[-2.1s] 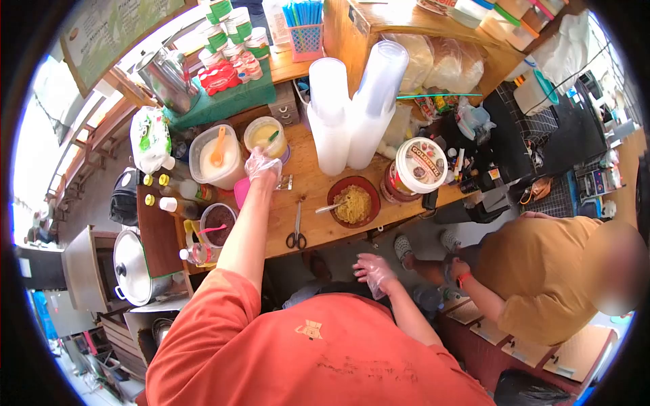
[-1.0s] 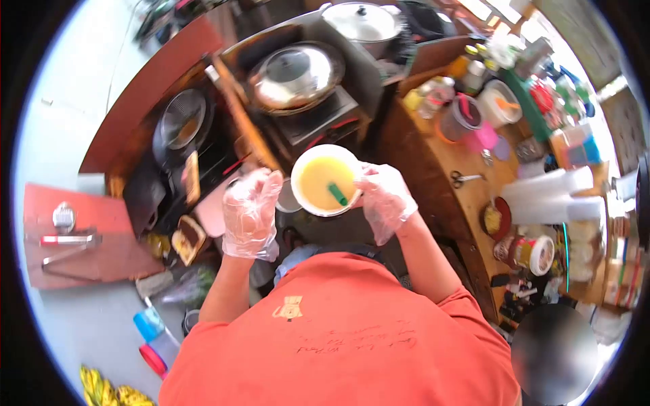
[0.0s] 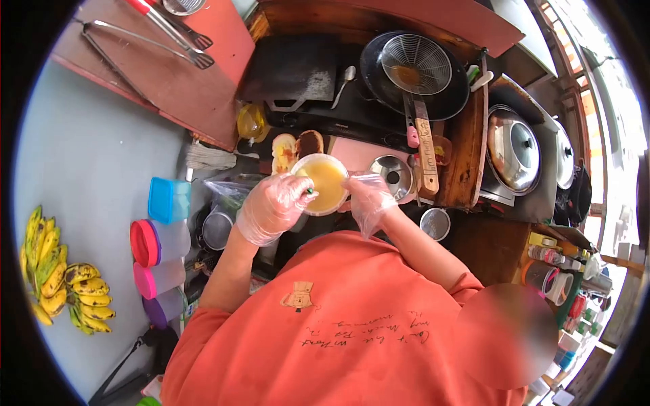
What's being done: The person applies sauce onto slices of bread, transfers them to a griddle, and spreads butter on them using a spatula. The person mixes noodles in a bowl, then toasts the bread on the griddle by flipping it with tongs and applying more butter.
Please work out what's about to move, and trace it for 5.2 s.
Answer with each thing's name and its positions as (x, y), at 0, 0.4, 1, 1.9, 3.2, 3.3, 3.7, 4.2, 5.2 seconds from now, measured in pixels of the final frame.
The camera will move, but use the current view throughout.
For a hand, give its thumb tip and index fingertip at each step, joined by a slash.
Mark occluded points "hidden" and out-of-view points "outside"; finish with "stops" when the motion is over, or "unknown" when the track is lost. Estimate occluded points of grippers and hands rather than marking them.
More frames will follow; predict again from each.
round plastic tub of pale yellow sauce: (321, 185) (311, 179) (316, 162) (318, 165) (335, 178) (337, 177) (337, 177) (335, 174) (447, 241)
green plastic spoon: (309, 191) (293, 173) (296, 151) (280, 120) (282, 141) (286, 143) (290, 123) (282, 141) (408, 226)
left hand: (312, 196)/(308, 188) (287, 180)/(285, 171) (275, 158)/(279, 151) (262, 120)/(263, 114) (267, 148)/(267, 140) (271, 150)/(271, 141) (277, 129)/(278, 121) (269, 149)/(269, 141) (471, 234)/(489, 216)
right hand: (341, 179)/(336, 180) (328, 170)/(325, 173) (326, 158)/(326, 162) (333, 166)/(334, 169) (351, 193)/(351, 188) (353, 186)/(352, 185) (355, 185)/(353, 185) (351, 185)/(351, 181) (426, 245)/(424, 245)

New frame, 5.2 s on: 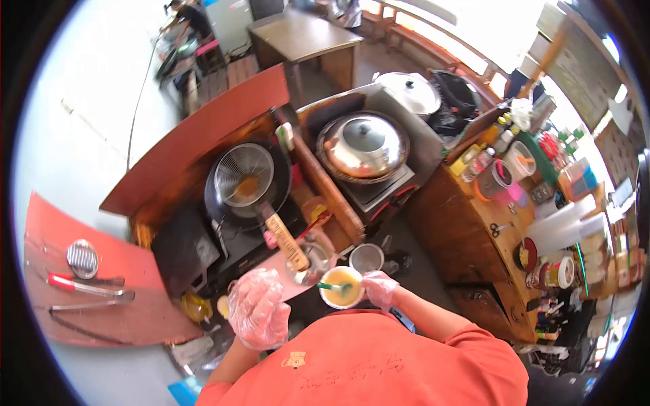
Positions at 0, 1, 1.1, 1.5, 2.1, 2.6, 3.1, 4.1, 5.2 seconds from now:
round plastic tub of pale yellow sauce: (341, 287) (539, 196) (538, 192) (529, 193) hidden hidden (527, 195) stops
green plastic spoon: (335, 288) (542, 193) hidden hidden hidden hidden hidden hidden hidden
metal tongs with red handle: (89, 287) (89, 287) (89, 287) (89, 287) (91, 304) (84, 283) (144, 302) (258, 356) (261, 343)
bread slice with yellow spread: (224, 307) (224, 307) (224, 307) (224, 307) (224, 307) (224, 307) (224, 307) (224, 307) (239, 299)
left hand: (286, 303)/(278, 287) (462, 246)/(466, 235) (454, 251)/(456, 239) (403, 289)/(400, 279) (74, 295)/(74, 296) (65, 277)/(66, 279) (139, 322)/(135, 322) (267, 362)/(274, 363) (273, 362)/(262, 362)
right hand: (362, 286)/(361, 288) (543, 200)/(541, 197) (541, 187)/(539, 187) (528, 187)/(527, 187) (512, 198)/(509, 193) (433, 256)/(430, 266) (366, 283)/(363, 285) (378, 290)/(379, 292) (402, 286)/(404, 286)

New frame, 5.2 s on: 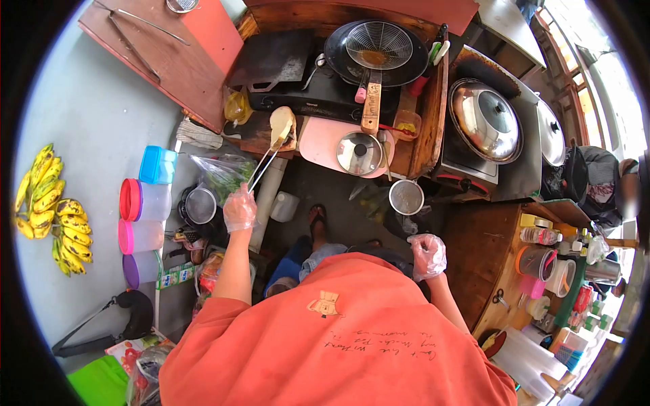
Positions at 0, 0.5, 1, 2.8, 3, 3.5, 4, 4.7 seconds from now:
metal tongs with red handle: (260, 171) (252, 178) (197, 29) hidden hidden hidden hidden hidden
left hand: (252, 194)/(244, 186) (243, 200)/(235, 189) (160, 58)/(162, 50) (367, 63)/(390, 58) (464, 261)/(469, 262) (475, 358)/(475, 355) (433, 395)/(456, 403) (423, 397)/outside
right hand: (416, 241)/(416, 243) (415, 242)/(416, 244) (400, 223)/(405, 227) (392, 282)/(386, 284) (381, 325)/(377, 325) (402, 376)/(394, 371) (464, 402)/(469, 382) (447, 405)/(455, 392)

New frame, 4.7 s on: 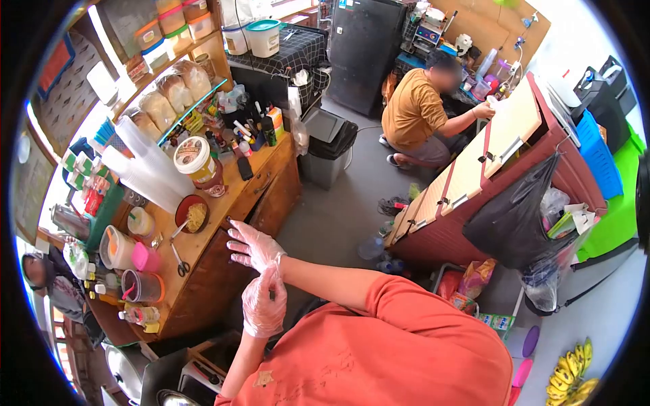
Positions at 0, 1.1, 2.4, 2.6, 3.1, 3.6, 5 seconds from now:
left hand: (276, 281)/(272, 266) (264, 235)/(254, 219) outside outside outside outside outside
right hand: (243, 221)/(233, 222) (332, 229)/(335, 220) (266, 345)/(269, 339) (258, 354)/(261, 348) (254, 349)/(257, 341) (256, 333)/(259, 324) outside/(315, 398)

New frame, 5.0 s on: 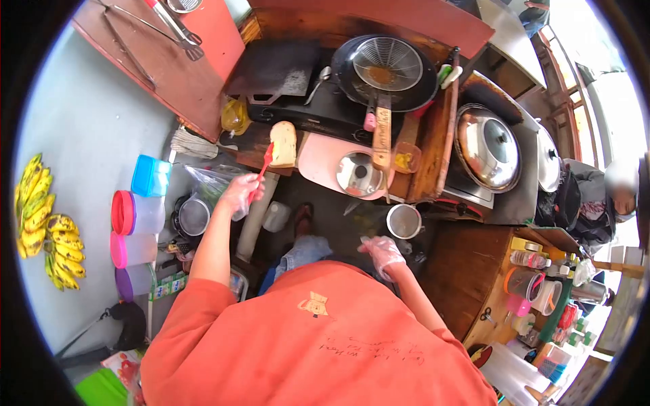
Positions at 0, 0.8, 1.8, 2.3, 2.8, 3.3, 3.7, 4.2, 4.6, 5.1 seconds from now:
small red spatula: (264, 165) (264, 143) (266, 141) (266, 152) (269, 141) (273, 151) (275, 149) (264, 128) (359, 177) hidden
left hand: (259, 180)/(264, 179) (243, 150)/(251, 144) (246, 146)/(252, 144) (250, 159)/(251, 155) (258, 157)/(258, 156) (257, 157)/(257, 155) (260, 155)/(259, 153) (255, 142)/(254, 142) (355, 183)/(355, 183) (355, 181)/(355, 171)
right hand: (365, 240)/(364, 251) (285, 169)/(283, 170) (293, 171)/(289, 171) (300, 175)/(297, 180) (295, 170)/(299, 175) (294, 167)/(295, 176) (293, 168)/(295, 175) (297, 180)/(300, 186) (354, 239)/(356, 244) (396, 259)/(392, 262)

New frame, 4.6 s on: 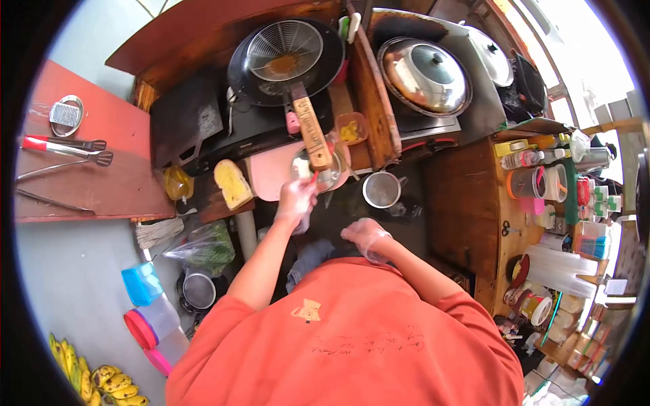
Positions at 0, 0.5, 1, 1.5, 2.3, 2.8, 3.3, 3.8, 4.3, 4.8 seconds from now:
metal tongs with red handle: (66, 148) (66, 148) (59, 155) (57, 132) (240, 265) (263, 239) (257, 234) (166, 176) (147, 152) (84, 163)
bread slice with yellow spread: (233, 184) (233, 184) (233, 184) (233, 184) (233, 184) (231, 184) (227, 190) (151, 134) (160, 118) (116, 143)
small red spatula: (314, 178) hidden hidden hidden (343, 141) (343, 141) (343, 141) hidden hidden hidden
left hand: (314, 185)/(314, 184) (313, 183)/(307, 173) (47, 156)/(46, 151) (43, 128)/(42, 131) (245, 277)/(245, 273) (267, 252)/(269, 250) (262, 245)/(263, 240) (172, 197)/(171, 193) (142, 169)/(142, 169) (70, 192)/(69, 188)
right hand: (344, 236)/(348, 238) (393, 231)/(391, 235) (355, 222)/(355, 228) (357, 228)/(358, 228) (386, 235)/(389, 232) (402, 235)/(404, 231) (403, 239)/(406, 234) (369, 236)/(374, 231) (345, 245)/(351, 243) (343, 234)/(347, 231)

